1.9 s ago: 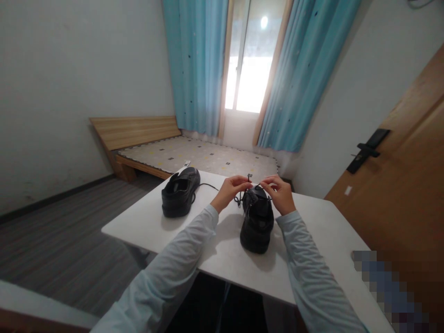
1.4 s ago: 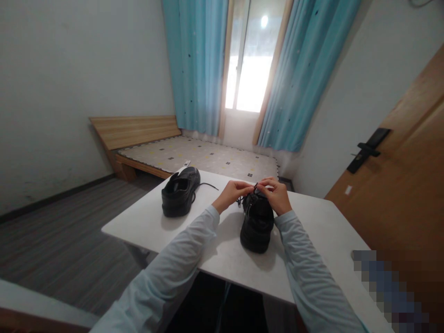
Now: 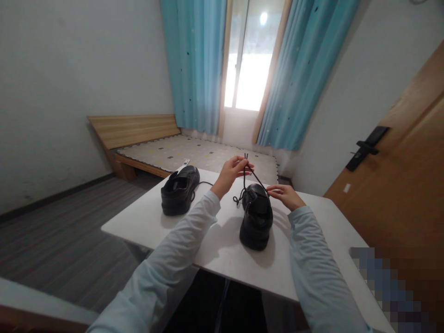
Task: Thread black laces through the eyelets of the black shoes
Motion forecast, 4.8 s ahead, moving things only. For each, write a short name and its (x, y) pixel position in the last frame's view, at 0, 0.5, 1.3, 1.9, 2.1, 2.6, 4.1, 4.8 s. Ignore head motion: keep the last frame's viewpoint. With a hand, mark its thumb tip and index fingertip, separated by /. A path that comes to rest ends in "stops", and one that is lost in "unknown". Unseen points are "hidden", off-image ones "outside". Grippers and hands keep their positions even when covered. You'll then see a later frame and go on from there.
black shoelace: (251, 181) (260, 175) (268, 160) (268, 152) (272, 150) (272, 153) (241, 199) (241, 198)
left hand: (249, 160)/(247, 164) (259, 145)/(255, 151) (271, 109)/(272, 113) (285, 84)/(283, 92) (292, 81)/(290, 89) (296, 89)/(297, 96) (244, 191)/(244, 192) (246, 192)/(246, 192)
right hand: (266, 192)/(266, 191) (279, 177)/(281, 178) (290, 163)/(291, 164) (273, 164)/(279, 153) (266, 187)/(270, 169) (261, 198)/(263, 182) (254, 195)/(252, 193) (253, 194)/(251, 192)

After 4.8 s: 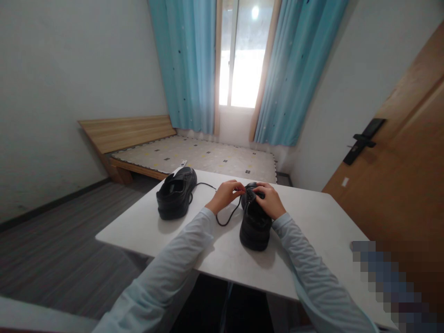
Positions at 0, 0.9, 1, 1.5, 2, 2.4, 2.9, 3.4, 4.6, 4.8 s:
black shoelace: (240, 199) (240, 199) (240, 199) (240, 197) (240, 197) (240, 196) (240, 197) (240, 196) (264, 188) (267, 187)
left hand: (245, 192)/(245, 192) (247, 193)/(246, 191) (247, 193)/(247, 191) (237, 192)/(238, 188) (237, 190)/(237, 191) (234, 180)/(231, 178) (232, 184)/(229, 184) (236, 186)/(236, 187) (246, 193)/(247, 191) (248, 192)/(247, 189)
right hand: (253, 194)/(250, 192) (254, 194)/(251, 194) (254, 194)/(252, 194) (256, 192)/(255, 193) (257, 192)/(256, 193) (260, 191)/(259, 193) (262, 190)/(261, 192) (264, 188)/(263, 189) (308, 168)/(310, 173) (322, 170)/(325, 173)

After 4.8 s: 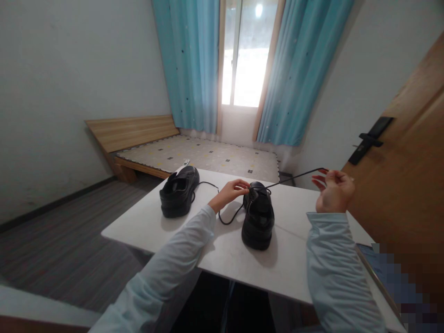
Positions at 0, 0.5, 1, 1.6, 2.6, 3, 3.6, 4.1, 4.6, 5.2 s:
black shoelace: (271, 186) (272, 186) (275, 188) (273, 192) (270, 193) (271, 193) (270, 194) (269, 194) (267, 193) (255, 189)
left hand: (251, 191)/(250, 188) (258, 202)/(258, 186) (257, 201)/(258, 186) (261, 202)/(266, 197) (261, 202)/(266, 197) (262, 201)/(267, 195) (266, 201)/(268, 196) (268, 201)/(268, 198) (265, 197)/(265, 195) (251, 178)/(251, 180)
right hand: (327, 169)/(330, 173) (339, 171)/(343, 173) (348, 178)/(355, 176) (309, 172)/(309, 173) (271, 194)/(275, 196) (270, 195)/(273, 197) (269, 194)/(272, 197) (267, 194)/(271, 192) (267, 195)/(269, 189) (263, 204)/(263, 187)

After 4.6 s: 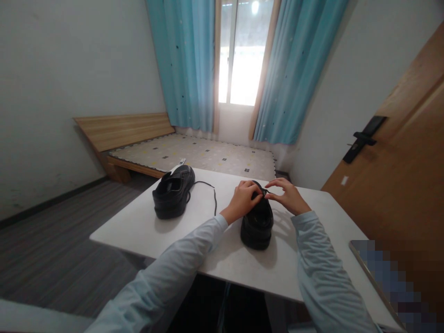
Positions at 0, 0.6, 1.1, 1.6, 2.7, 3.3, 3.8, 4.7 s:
black shoelace: (264, 192) (251, 189) (243, 191) (242, 193) (241, 194) (242, 198) (244, 198) (250, 195)
left hand: (261, 196)/(261, 195) (247, 177)/(247, 180) (236, 169)/(236, 173) (236, 169)/(236, 171) (240, 179)/(241, 181) (248, 196)/(249, 192) (251, 196)/(250, 195) (257, 203)/(254, 182)
right hand: (263, 195)/(265, 188) (259, 204)/(259, 186) (259, 205)/(258, 187) (259, 204)/(258, 187) (258, 204)/(260, 187) (255, 200)/(255, 198) stops

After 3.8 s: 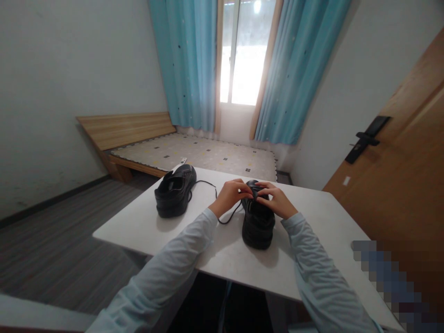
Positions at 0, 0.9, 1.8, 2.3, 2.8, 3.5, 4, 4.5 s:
black shoelace: (246, 197) (251, 195) (257, 191) (262, 191) (264, 194) (263, 199) (261, 201) (243, 200)
left hand: (252, 196)/(251, 195) (259, 202)/(255, 182) (257, 207)/(254, 184) (258, 206)/(254, 185) (256, 206)/(254, 186) (254, 205)/(252, 186) (256, 203)/(252, 185) (226, 185)/(221, 181)
right hand: (256, 199)/(254, 198) (258, 197)/(257, 198) (263, 194)/(264, 196) (278, 182)/(279, 185) (284, 178)/(286, 182) (283, 186)/(286, 188) (273, 193)/(274, 195) (266, 194)/(265, 198)

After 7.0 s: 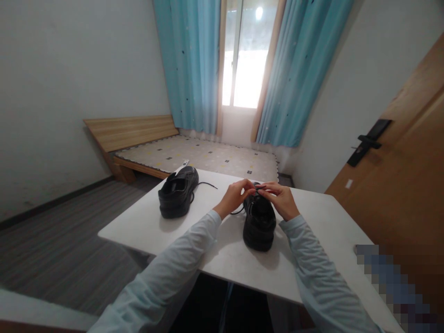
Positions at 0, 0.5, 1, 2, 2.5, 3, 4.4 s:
black shoelace: (246, 197) (255, 191) (266, 187) (281, 198) (275, 200) stops
left hand: (255, 190)/(253, 190) (253, 200)/(248, 193) (241, 193)/(239, 192) (259, 199)/(262, 193) (259, 199)/(262, 193) (259, 198)/(263, 193) (264, 189)/(264, 189)
right hand: (259, 191)/(256, 189) (279, 178)/(280, 178) (308, 172)/(310, 176) (314, 176)/(317, 178) (275, 195)/(276, 195) (272, 198)/(272, 198) (270, 197)/(271, 197)

